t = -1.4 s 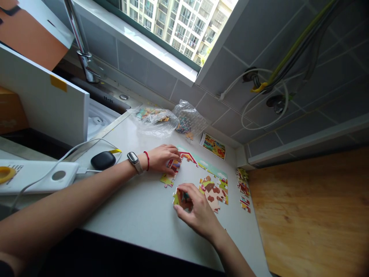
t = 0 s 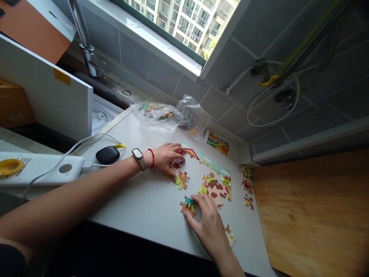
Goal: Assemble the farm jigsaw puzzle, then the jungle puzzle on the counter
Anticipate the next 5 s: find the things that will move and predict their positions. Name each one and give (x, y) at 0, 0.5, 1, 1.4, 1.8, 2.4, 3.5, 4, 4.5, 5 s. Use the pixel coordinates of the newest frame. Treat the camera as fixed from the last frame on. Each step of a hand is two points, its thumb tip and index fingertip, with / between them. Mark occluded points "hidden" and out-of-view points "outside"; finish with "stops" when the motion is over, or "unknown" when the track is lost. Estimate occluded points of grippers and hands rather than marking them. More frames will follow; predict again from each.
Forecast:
teal trousers puzzle piece: (189, 206) (191, 204) (188, 207) (195, 187) (194, 185) (193, 185) (193, 187) hidden hidden hidden
left hand: (176, 179)/(183, 164) (168, 185)/(185, 165) (168, 186)/(185, 166) (169, 187)/(184, 167) (170, 187)/(184, 168) (175, 192)/(189, 175) (182, 192)/(188, 187) (186, 204)/(198, 196) (186, 204)/(197, 197) (187, 202)/(195, 197)
right hand: (190, 210)/(190, 197) (194, 210)/(196, 198) (193, 215)/(195, 204) (201, 194)/(199, 185) (198, 193)/(194, 187) (199, 200)/(194, 187) (203, 202)/(197, 193) (209, 201)/(204, 194) (212, 200)/(207, 192) (217, 190)/(212, 183)

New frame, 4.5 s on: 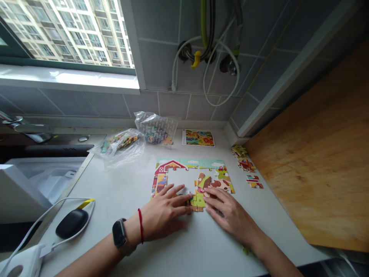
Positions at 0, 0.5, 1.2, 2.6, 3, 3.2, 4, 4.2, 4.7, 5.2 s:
red barn door puzzle piece: hidden hidden hidden hidden hidden hidden (248, 167) (247, 166) (249, 166) (222, 176)
left hand: (185, 226)/(194, 211) (185, 223)/(192, 212) (186, 215)/(193, 203) (167, 177)/(167, 182) (164, 174)/(162, 183) (155, 171)/(160, 180) (153, 174)/(159, 184) (155, 176)/(160, 185) (156, 176)/(162, 187) (151, 172)/(160, 183)
right hand: (210, 205)/(201, 199) (211, 192)/(203, 187) (214, 180)/(208, 175) (211, 178)/(209, 176) (210, 186)/(209, 184) (211, 189)/(209, 189) (252, 174)/(250, 166) (244, 166)/(243, 159) (243, 164)/(243, 158) (216, 179)/(215, 169)

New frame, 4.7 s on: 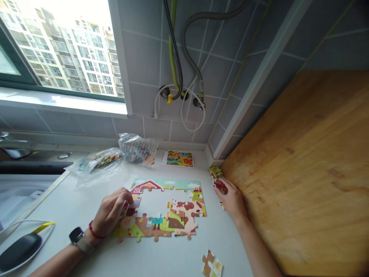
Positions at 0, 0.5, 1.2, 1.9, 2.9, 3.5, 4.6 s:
red barn door puzzle piece: (221, 186) (192, 195) (144, 189) (143, 193) (142, 192) (141, 206) (142, 202)
left hand: (125, 193)/(130, 206) (120, 189)/(130, 202) (131, 197)/(137, 192) (135, 203)/(139, 194) (135, 204)/(141, 195) (135, 207)/(138, 196) (131, 195)/(138, 187)
right hand: (215, 184)/(217, 178) (186, 198)/(187, 188) (146, 199)/(145, 187) (148, 201)/(143, 194) (148, 198)/(144, 195) (145, 212)/(139, 207) (151, 209)/(138, 209)

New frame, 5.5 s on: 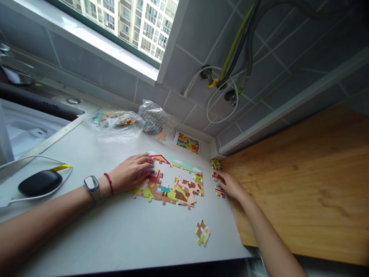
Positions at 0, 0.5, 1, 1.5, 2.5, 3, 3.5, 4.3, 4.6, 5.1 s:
farmer torso puzzle piece: (219, 180) (218, 178) (205, 171) (166, 182) stops
left hand: (151, 172)/(153, 171) (150, 172)/(152, 174) (145, 170)/(156, 165) (148, 171)/(154, 171) (154, 197)/(163, 184) (154, 198)/(164, 186) (157, 195)/(164, 187) (156, 193)/(162, 188) (155, 188)/(160, 185) (153, 176)/(154, 176)
right hand: (220, 182)/(214, 172) (220, 180)/(214, 172) (206, 171)/(204, 166) (169, 177)/(168, 178) (174, 184)/(169, 180) (174, 185)/(169, 180) (179, 190)/(174, 183) (186, 181)/(180, 175) (199, 180)/(193, 173) (218, 183)/(217, 178)

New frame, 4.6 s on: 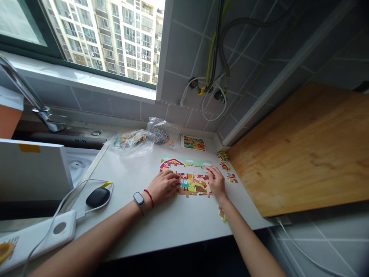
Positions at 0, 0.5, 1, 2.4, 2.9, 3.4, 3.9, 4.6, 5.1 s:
red barn window puzzle piece: (225, 166) (225, 166) (224, 166) (175, 167) (180, 170) (183, 168) stops
left hand: (177, 186)/(180, 184) (173, 177)/(173, 177) (172, 172)/(172, 173) (169, 175)/(173, 171) (172, 179)/(177, 176) stops
right hand: (211, 172)/(204, 168) (228, 172)/(226, 168) (221, 169)/(223, 164) (181, 174)/(177, 172) (185, 174)/(183, 170) (189, 172)/(186, 171) (188, 172)/(184, 171) (184, 174)/(180, 172) (185, 182)/(180, 173)

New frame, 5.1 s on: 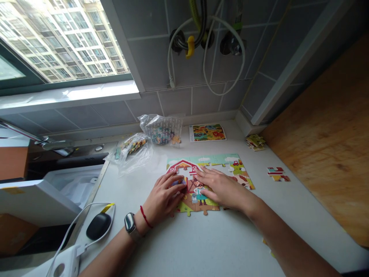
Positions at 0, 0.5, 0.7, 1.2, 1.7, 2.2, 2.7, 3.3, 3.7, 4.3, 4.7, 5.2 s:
yellow-green puzzle piece: (255, 142) (255, 142) (255, 142) (256, 142) (257, 143) (256, 143) (226, 173) (222, 176) (184, 176) (224, 161) (227, 169) (229, 169)
left hand: (181, 193)/(187, 187) (182, 193)/(187, 187) (181, 192)/(187, 187) (176, 187)/(181, 184) (177, 189)/(183, 187) (177, 188)/(183, 188) (177, 187)/(182, 186) (172, 182)/(177, 181) (162, 180)/(171, 176) (167, 180)/(174, 178) (168, 180)/(174, 179) (170, 182)/(176, 178)
right hand: (200, 191)/(192, 179) (202, 174)/(197, 174) (208, 164)/(202, 164) (236, 142)/(232, 144) (260, 148)/(259, 142) (257, 148)/(254, 139) (234, 180)/(224, 174) (226, 181)/(218, 173) (192, 180)/(187, 177) (228, 164)/(227, 158) (231, 174)/(229, 168) (232, 175)/(228, 167)

